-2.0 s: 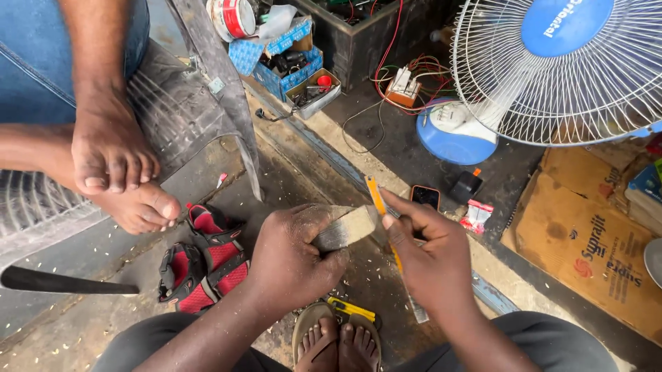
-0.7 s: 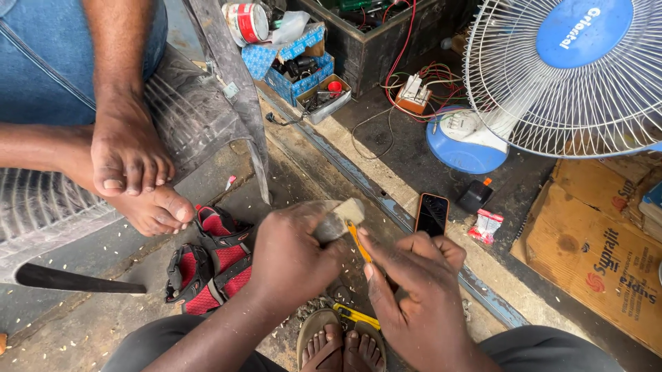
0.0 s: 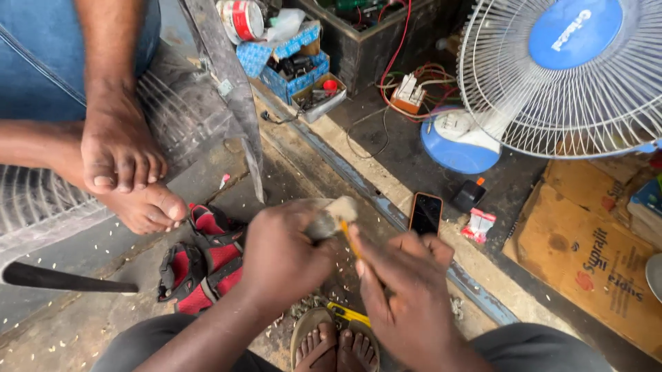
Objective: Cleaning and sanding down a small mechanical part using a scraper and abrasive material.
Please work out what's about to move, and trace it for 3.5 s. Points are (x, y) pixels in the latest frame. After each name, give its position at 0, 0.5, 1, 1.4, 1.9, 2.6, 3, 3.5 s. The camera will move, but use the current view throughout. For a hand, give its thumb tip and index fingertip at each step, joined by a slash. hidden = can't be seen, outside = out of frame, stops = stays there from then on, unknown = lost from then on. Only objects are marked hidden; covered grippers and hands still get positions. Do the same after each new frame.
curved metal brake shoe: (330, 219) (337, 233) (340, 239) (336, 231) (338, 235) (335, 227) (339, 241) (348, 239)
orange hacksaw blade scraper: (365, 267) (369, 264) (369, 260) (371, 262) (370, 261) (370, 259) (368, 251) (378, 247)
left hand: (335, 242)/(329, 227) (346, 255)/(347, 229) (345, 257)/(340, 230) (342, 251)/(340, 227) (345, 254)/(345, 225) (339, 251)/(343, 223) (336, 253)/(338, 228) (342, 255)/(346, 227)
right hand: (359, 265)/(353, 228) (365, 254)/(365, 217) (366, 248)/(367, 214) (363, 252)/(364, 219) (372, 255)/(369, 215) (368, 252)/(369, 216) (363, 249)/(365, 214) (370, 245)/(372, 211)

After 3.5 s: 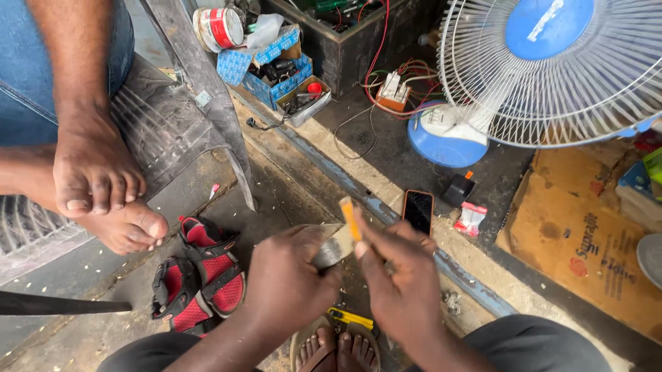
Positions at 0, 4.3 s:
curved metal brake shoe: (333, 247) (367, 230)
left hand: (328, 263)/(330, 236) (369, 248)/(368, 236)
right hand: (356, 252)/(356, 218) (502, 119)/(497, 123)

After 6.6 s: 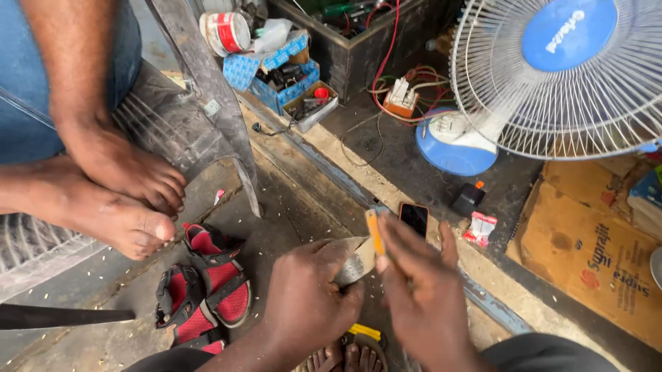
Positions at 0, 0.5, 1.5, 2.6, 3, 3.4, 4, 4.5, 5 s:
curved metal brake shoe: (354, 262) (344, 258) (338, 260) (340, 243) (337, 240) (332, 243) (325, 240) (330, 246) (332, 249)
orange hacksaw blade scraper: (385, 267) (376, 275) (363, 276) (361, 276) (402, 260) (393, 255) (385, 252) (367, 262) (363, 264)
left hand: (352, 277)/(355, 246) (349, 276)/(347, 252) (348, 273)/(336, 256) (338, 266)/(332, 246) (337, 265)/(340, 236) (329, 259)/(333, 232) (327, 258)/(328, 231) (333, 262)/(338, 232) (330, 270)/(330, 236)
right hand: (380, 268)/(376, 230) (373, 279)/(370, 240) (365, 281)/(355, 243) (372, 269)/(365, 233) (368, 278)/(362, 239) (389, 248)/(382, 209) (376, 255)/(362, 229) (364, 272)/(360, 227) (365, 279)/(360, 232)

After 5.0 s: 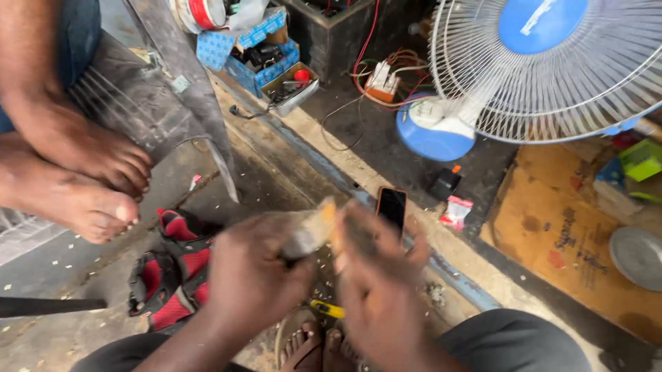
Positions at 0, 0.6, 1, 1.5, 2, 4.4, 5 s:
curved metal brake shoe: (307, 234) (292, 236) (292, 242) (301, 241) (289, 217) (253, 263) (297, 263)
orange hacksaw blade scraper: (338, 248) (335, 256) (328, 261) (331, 259) (334, 250) (466, 231) (438, 243)
left hand: (306, 255)/(305, 220) (295, 257)/(294, 217) (297, 258)/(299, 218) (305, 257)/(310, 225) (292, 240)/(290, 221) (215, 280)/(219, 237) (296, 284)/(300, 242)
right hand: (341, 263)/(336, 215) (338, 259)/(333, 215) (332, 264)/(325, 219) (338, 257)/(333, 210) (351, 253)/(344, 222) (445, 226)/(443, 224) unknown

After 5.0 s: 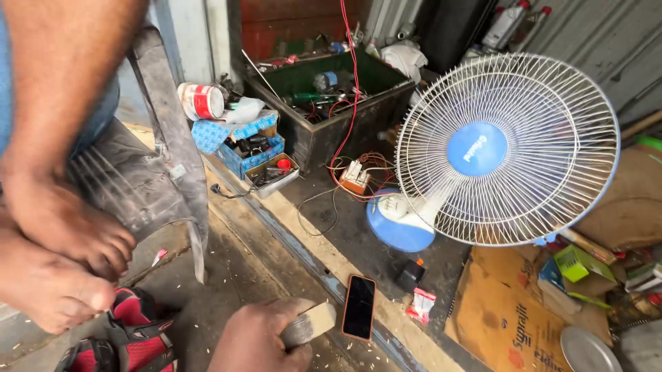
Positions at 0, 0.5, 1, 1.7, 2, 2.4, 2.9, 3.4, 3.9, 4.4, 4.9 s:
curved metal brake shoe: (308, 323) (337, 307) (363, 319) (362, 311) (355, 312) (365, 320) (365, 319) (359, 313) (357, 310) (357, 314) (363, 315)
orange hacksaw blade scraper: (442, 309) (411, 326) (422, 329) (389, 336) (382, 349) (398, 336) (396, 342) (392, 349) (387, 356) (390, 349) (401, 346)
left hand: (306, 345)/(312, 301) (333, 337)/(339, 291) (366, 345)/(367, 298) (368, 334)/(365, 301) (362, 335)/(351, 313) (368, 338)/(367, 306) (366, 340)/(363, 306) (363, 337)/(355, 313) (365, 335)/(357, 311) (365, 340)/(358, 317) (371, 338)/(365, 306)

